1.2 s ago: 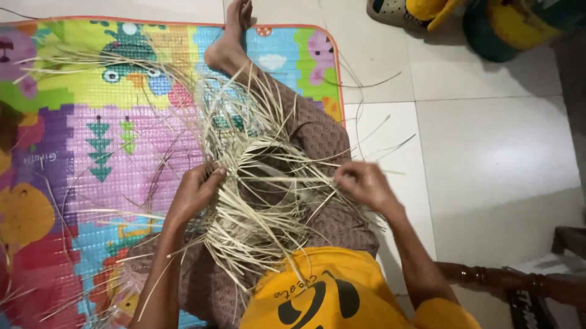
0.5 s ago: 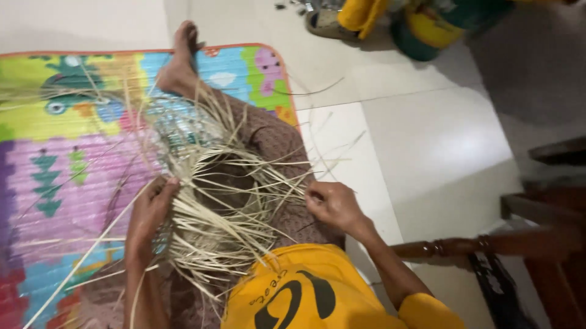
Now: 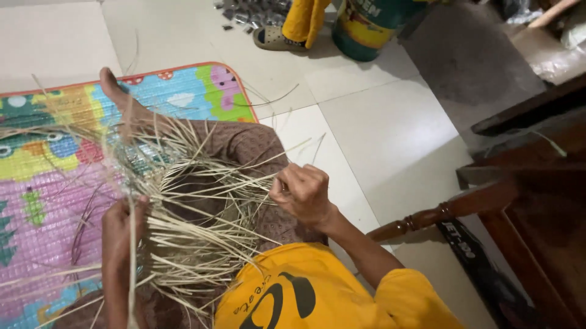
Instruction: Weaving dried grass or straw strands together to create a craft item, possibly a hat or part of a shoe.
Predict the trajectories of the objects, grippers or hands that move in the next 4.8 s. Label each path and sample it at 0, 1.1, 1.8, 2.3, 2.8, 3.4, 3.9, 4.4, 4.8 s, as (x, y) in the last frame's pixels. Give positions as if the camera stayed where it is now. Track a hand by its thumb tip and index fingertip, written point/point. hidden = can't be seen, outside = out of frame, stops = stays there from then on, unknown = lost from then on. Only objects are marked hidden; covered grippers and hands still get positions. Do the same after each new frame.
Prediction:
partly woven straw hat: (195, 206) (179, 220) (180, 220) (176, 221) (180, 215) (193, 215) (172, 227) (160, 244) (155, 241)
left hand: (144, 200)/(145, 213) (131, 207)/(140, 223) (143, 216)/(139, 208) (141, 209)/(145, 209) (138, 209)/(135, 204) (150, 208)/(158, 211) (120, 215)/(133, 223) (68, 235)/(104, 222) (46, 328)/outside
right hand: (280, 176)/(285, 189) (170, 220)/(158, 211) (162, 211)/(166, 209) (164, 212)/(163, 211) (174, 229)/(155, 216) (219, 266)/(214, 264) (175, 226)/(180, 198) (211, 289)/(205, 273) (189, 110)/(197, 111)

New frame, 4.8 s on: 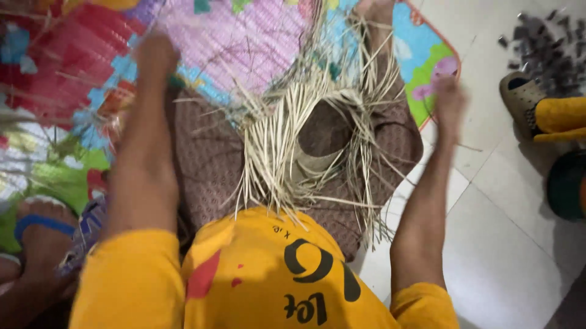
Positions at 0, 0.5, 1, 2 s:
left hand: (173, 50)/(163, 48) (191, 87)/(185, 86) (195, 86)/(188, 83) (204, 90)/(198, 85)

